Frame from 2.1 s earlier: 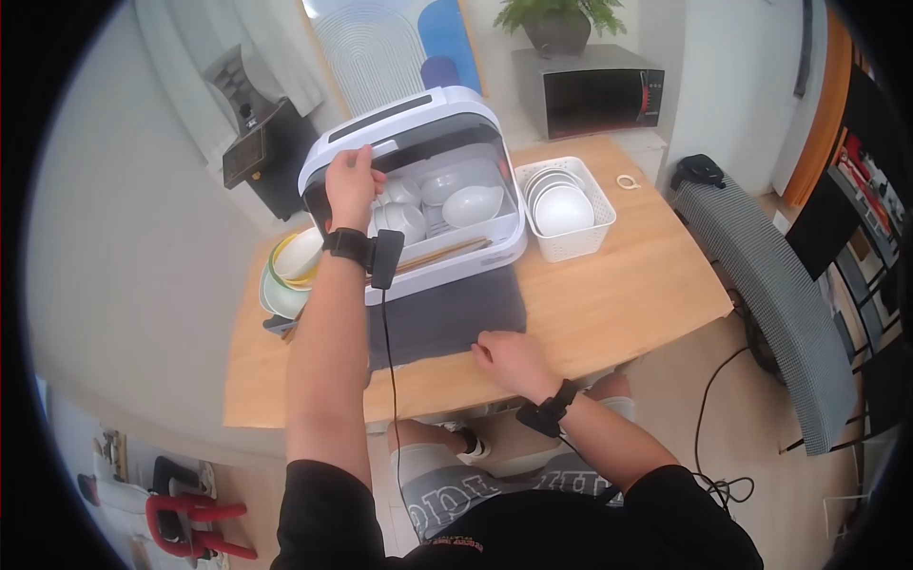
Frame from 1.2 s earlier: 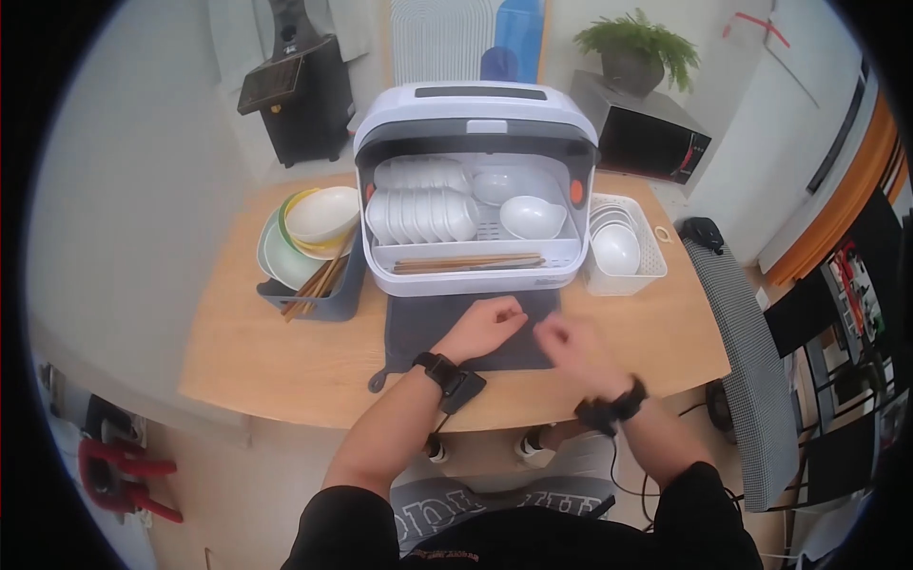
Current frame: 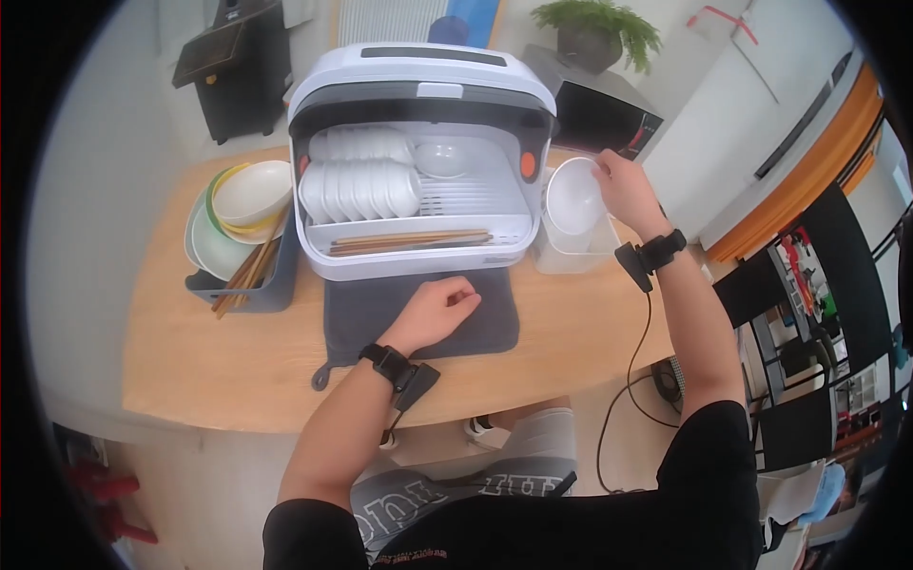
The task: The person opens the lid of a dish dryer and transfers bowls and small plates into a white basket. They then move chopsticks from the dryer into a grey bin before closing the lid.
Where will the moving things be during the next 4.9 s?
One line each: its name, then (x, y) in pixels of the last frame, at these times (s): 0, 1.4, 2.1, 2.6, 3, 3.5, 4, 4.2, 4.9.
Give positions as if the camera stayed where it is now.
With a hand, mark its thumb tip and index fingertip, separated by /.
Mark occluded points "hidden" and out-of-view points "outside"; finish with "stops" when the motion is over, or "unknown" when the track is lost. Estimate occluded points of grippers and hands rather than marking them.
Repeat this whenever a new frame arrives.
round white bowl: (573, 197) (550, 219) (550, 219) hidden hidden hidden hidden hidden hidden
small white dish: (442, 158) (441, 159) (531, 184) (570, 223) (571, 227) stops
small white dish: (404, 190) (404, 190) (404, 190) (404, 190) (404, 190) (404, 190) (408, 191) (414, 190) (504, 249)
left hand: (477, 300)/(471, 302) (470, 288)/(464, 292) (456, 275)/(453, 280) (451, 274)/(447, 281) (450, 273)/(446, 281) (415, 239)/(408, 239) (394, 219)/(415, 166) (403, 215)/(423, 166) (397, 216)/(409, 155)
right hand: (595, 170)/(600, 169) (459, 162)/(470, 167) (564, 178)/(565, 168) (593, 211)/(596, 207) (590, 210)/(593, 207) (493, 254)/(492, 248) (501, 257)/(499, 252) (500, 257)/(499, 252) (526, 247)/(526, 230)

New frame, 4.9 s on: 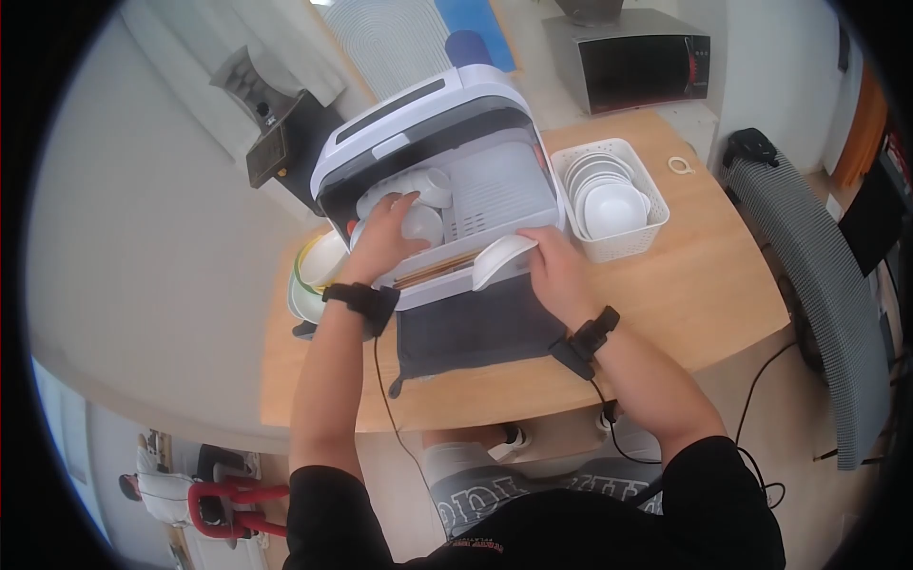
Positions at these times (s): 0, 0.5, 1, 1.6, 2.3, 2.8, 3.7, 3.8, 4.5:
small white dish: (502, 259) (500, 264) (507, 257) (615, 202) (541, 225) hidden hidden hidden hidden
small white dish: (421, 227) (425, 230) (425, 248) (469, 265) (483, 276) (602, 187) (613, 206) stops
left hand: (422, 250)/(416, 197) (412, 254)/(431, 213) (390, 273)/(421, 235) (423, 270)/(464, 252) (427, 273)/(481, 261) (435, 279)/(479, 272) (454, 285)/(482, 277) (457, 289)/(483, 279) (400, 251)/(408, 215)
right hand: (530, 250)/(520, 233) (529, 250)/(522, 237) (535, 239)/(528, 229) (626, 182)/(632, 180) (500, 268)/(502, 248) (613, 173)/(622, 163) (564, 194)/(571, 191) (499, 240)/(501, 236) (494, 268)/(495, 265)

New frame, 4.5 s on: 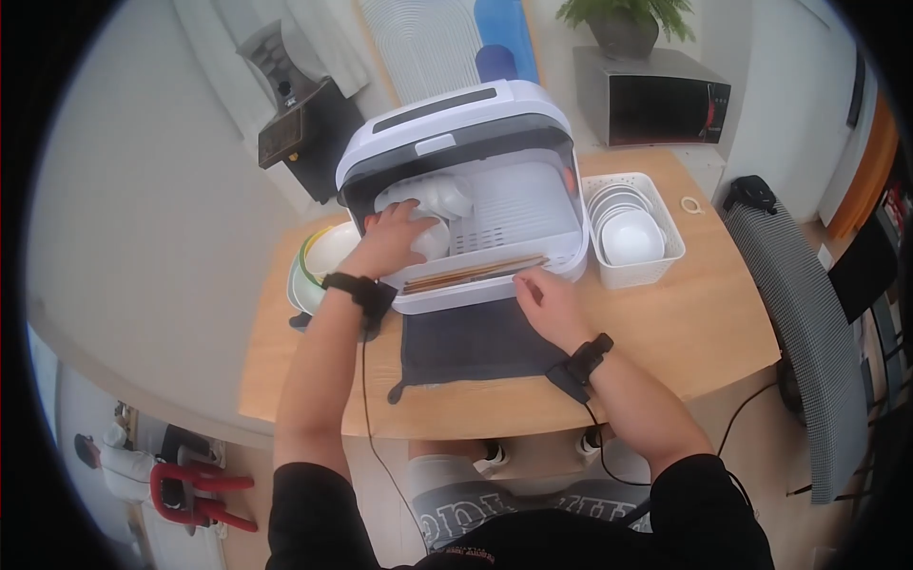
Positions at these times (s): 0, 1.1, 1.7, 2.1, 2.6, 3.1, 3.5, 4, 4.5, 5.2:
small white dish: (431, 238) (513, 265) (510, 271) (513, 267) (538, 250) (631, 224) (630, 234) (602, 238) hidden hidden
small white dish: hidden hidden (420, 240) (445, 239) (469, 269) (483, 274) (489, 277) (520, 279) (632, 233) (632, 235)
left hand: (419, 254)/(433, 218) (448, 263)/(456, 215) (402, 264)/(427, 230) (439, 277)/(436, 226) (428, 283)/(464, 250) (439, 287)/(480, 259) (449, 288)/(485, 261) (453, 287)/(499, 271) (458, 288)/(493, 278) (463, 297)/(484, 277)
right hand: (519, 283)/(520, 280) (539, 271)/(533, 260) (534, 272)/(533, 264) (530, 267)/(531, 259) (560, 244)/(555, 239) (655, 211)/(658, 201) (648, 219)/(656, 215) (536, 260)/(540, 241) (650, 220)/(654, 212) (511, 272)/(514, 268)

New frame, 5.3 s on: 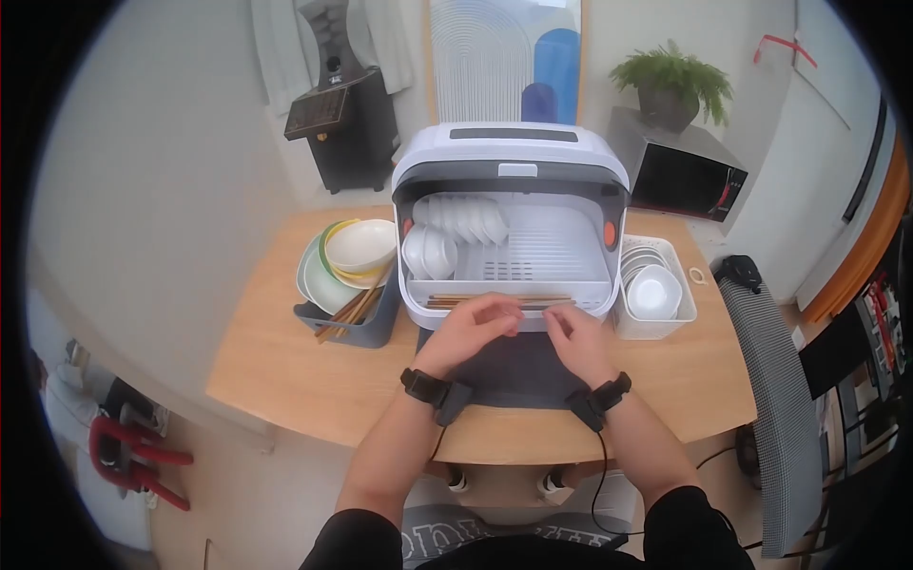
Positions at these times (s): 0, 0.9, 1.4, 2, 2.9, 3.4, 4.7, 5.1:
small white dish: (441, 254) (464, 246) (545, 312) (543, 313) (561, 311) (674, 272) (642, 295) hidden
small white dish: (421, 252) (421, 252) (421, 252) (431, 257) (520, 299) (527, 306) (668, 285) (655, 292)
left hand: (509, 320)/(521, 304) (448, 270)/(471, 234) (505, 320)/(522, 270) (406, 274)/(442, 253) (490, 300)/(519, 286) (487, 295)/(525, 294) (507, 314)/(542, 318) (509, 315)/(540, 318)
right hand: (548, 315)/(549, 312) (559, 320)/(561, 315) (565, 327)/(561, 305) (568, 322)/(562, 305) (575, 310)/(570, 301) (694, 271)/(695, 261) (687, 278)/(691, 271) (676, 285)/(681, 279)

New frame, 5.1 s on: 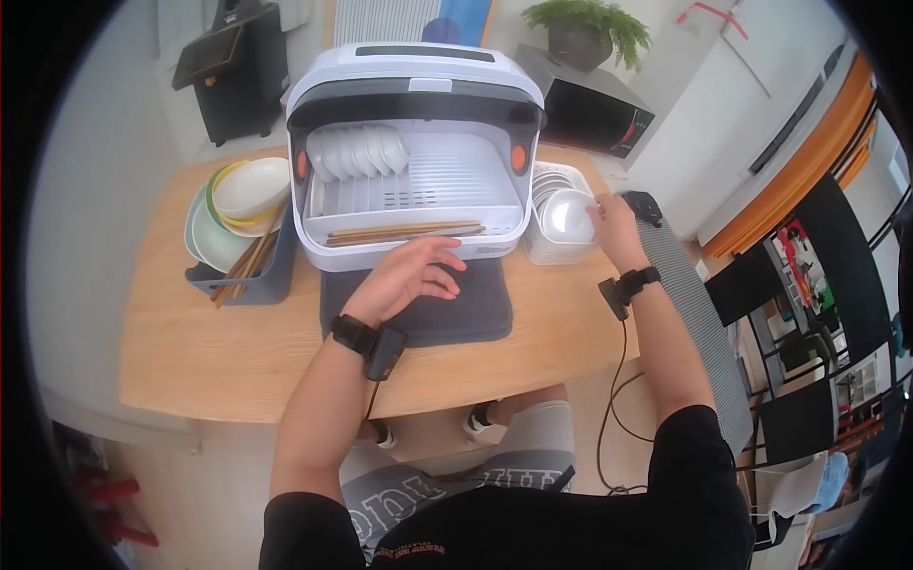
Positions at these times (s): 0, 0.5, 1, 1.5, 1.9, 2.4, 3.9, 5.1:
small white dish: (394, 150) (394, 150) (394, 150) (399, 155) (434, 141) (474, 236) (583, 199) (581, 209)
small white dish: (377, 151) (377, 151) (377, 151) (388, 152) (398, 153) (413, 154) (447, 224) (503, 222)
left hand: (425, 242)/(456, 244) (429, 249)/(455, 247) (444, 243)/(444, 230) (387, 172)/(409, 146) (422, 164)/(441, 131) (423, 180)/(429, 147) (421, 227)/(444, 208) (425, 234)/(462, 235)
right hand: (591, 210)/(596, 204) (484, 237)/(483, 229) (469, 256)/(469, 252) (475, 253)/(474, 250) (486, 241)/(486, 228) (497, 243)/(489, 226) (602, 196)/(601, 207) (533, 210)/(534, 204)

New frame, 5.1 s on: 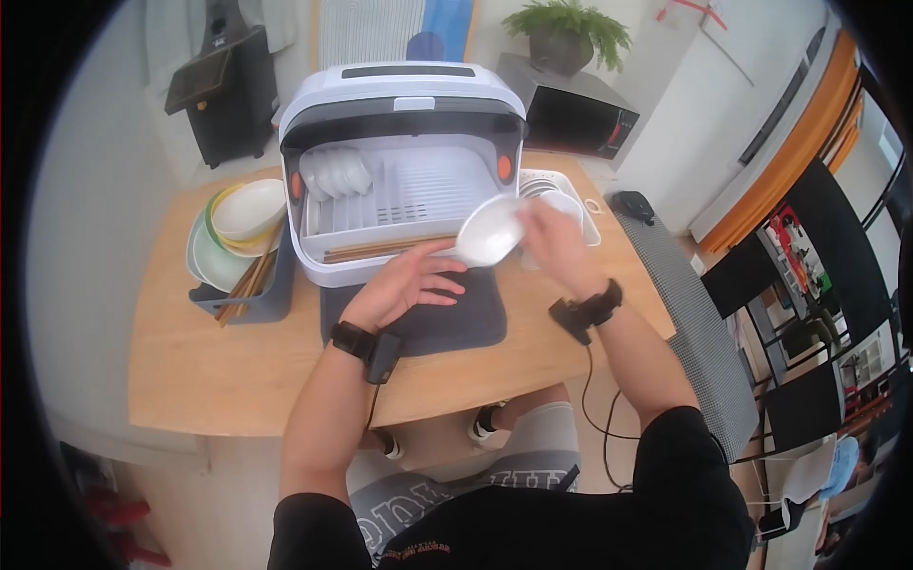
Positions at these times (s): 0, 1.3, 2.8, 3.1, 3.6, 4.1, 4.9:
small white dish: (491, 231) (554, 226) (562, 224) stops
small white dish: (357, 172) (357, 172) (370, 174) (367, 171) (491, 239) (481, 246) (476, 250)
small white dish: (340, 174) (340, 174) (340, 174) (340, 174) (340, 174) (345, 178) (398, 189)
left hand: (416, 246)/(452, 245) (431, 260)/(450, 255) (351, 193)/(375, 157) (352, 190)/(369, 160) (467, 252)/(478, 219) (342, 198)/(362, 167) (418, 209)/(408, 173)
right hand: (519, 218)/(519, 211) (561, 236)/(567, 203) (485, 249)/(485, 246) (487, 248)/(489, 249) (499, 243)/(498, 222) (498, 247)/(493, 234) (494, 242)/(485, 233)

